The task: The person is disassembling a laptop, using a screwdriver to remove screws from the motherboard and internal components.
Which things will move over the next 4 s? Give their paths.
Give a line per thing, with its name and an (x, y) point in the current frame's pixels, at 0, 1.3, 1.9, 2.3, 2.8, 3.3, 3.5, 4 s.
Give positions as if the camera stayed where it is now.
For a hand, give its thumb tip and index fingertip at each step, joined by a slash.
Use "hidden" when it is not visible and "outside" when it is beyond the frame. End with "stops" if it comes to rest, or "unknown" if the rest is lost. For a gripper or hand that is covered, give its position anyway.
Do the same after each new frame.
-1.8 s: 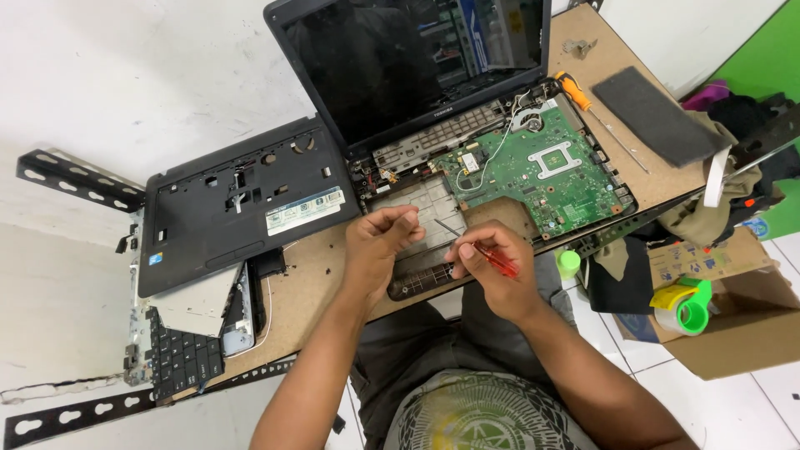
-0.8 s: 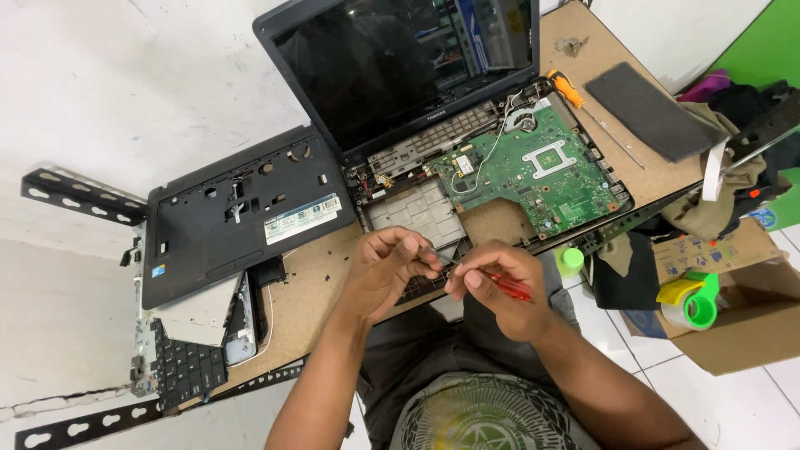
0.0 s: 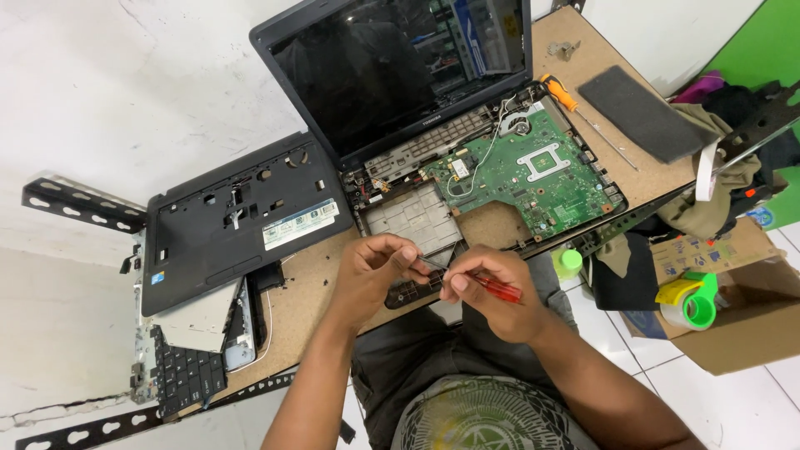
red-handled screwdriver: (484, 283) (588, 179) (610, 134) (566, 140) (563, 145) (561, 151) (560, 153) (556, 156)
left hand: (416, 249)/(420, 256) (513, 189)/(509, 188) (555, 167)/(566, 152) (537, 178)/(550, 158) (535, 184)/(548, 168) (530, 186)/(543, 170) stops
right hand: (453, 276)/(445, 279) (541, 183)/(547, 172) (580, 141)/(592, 129) (537, 157)/(544, 147) (535, 158)/(542, 147) (533, 161)/(542, 155) (532, 165)/(543, 162) (530, 169)/(539, 164)

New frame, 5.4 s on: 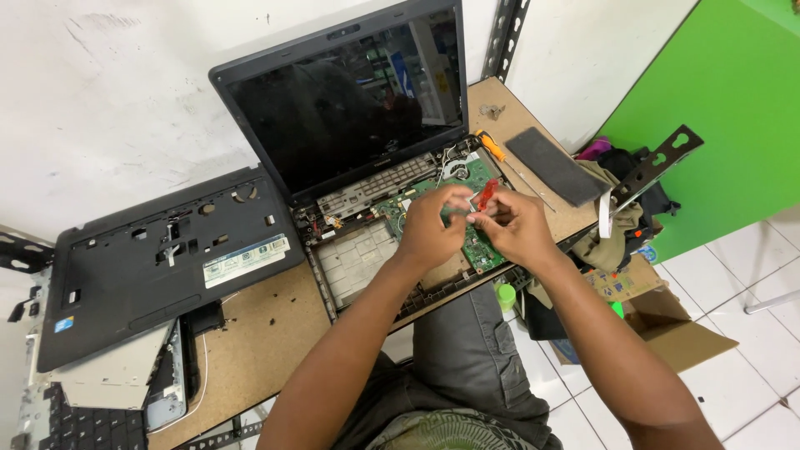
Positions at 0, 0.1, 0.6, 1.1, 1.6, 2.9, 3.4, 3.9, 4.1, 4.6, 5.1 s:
left hand: (457, 215)/(473, 194) (472, 207)/(478, 178) (494, 197)/(491, 197) (499, 194)/(496, 188) (499, 193)/(497, 182) (504, 199)/(505, 188) (492, 191)/(496, 184) (491, 191)/(493, 180) (489, 194)/(504, 183) (498, 197)/(496, 192) (503, 197)/(503, 192)
right hand: (470, 215)/(487, 212) (464, 214)/(479, 209) (474, 219)/(478, 221) (470, 215)/(475, 221) (476, 221)/(481, 224) (473, 223)/(480, 225) (475, 224)/(484, 224) (468, 225)/(475, 219) (475, 221)/(485, 220) (478, 222)/(484, 223) (480, 225)/(488, 230)

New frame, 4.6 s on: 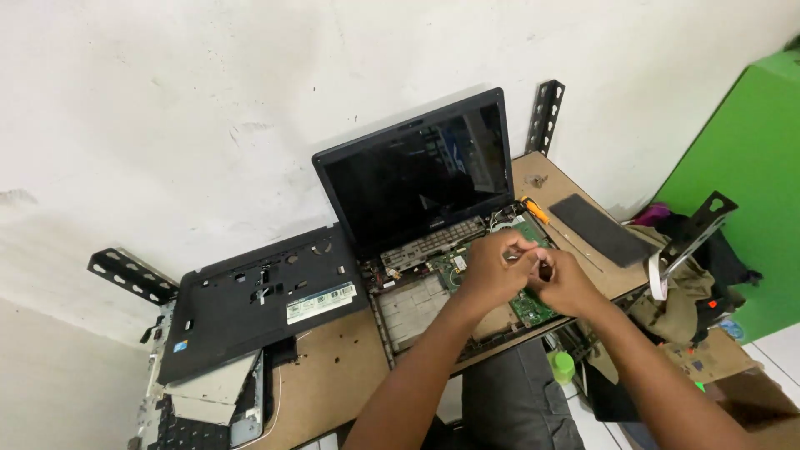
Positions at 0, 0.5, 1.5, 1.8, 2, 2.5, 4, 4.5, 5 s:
left hand: (539, 250)/(537, 246) (544, 250)/(544, 246) (546, 248)/(533, 240) (537, 258)/(544, 266) (533, 258)/(531, 247) (534, 245)/(540, 239) (536, 247)/(524, 244) (525, 257)/(540, 239) (539, 254)/(530, 246)

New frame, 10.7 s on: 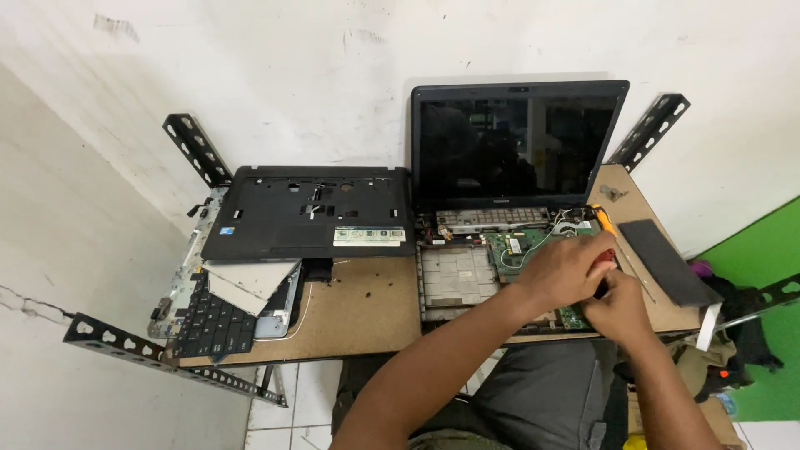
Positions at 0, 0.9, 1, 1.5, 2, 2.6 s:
left hand: (609, 265)/(618, 243) (612, 261)/(615, 250) (611, 261)/(613, 250) (613, 260)/(615, 248) (617, 263)/(627, 262) (621, 265)/(622, 255)

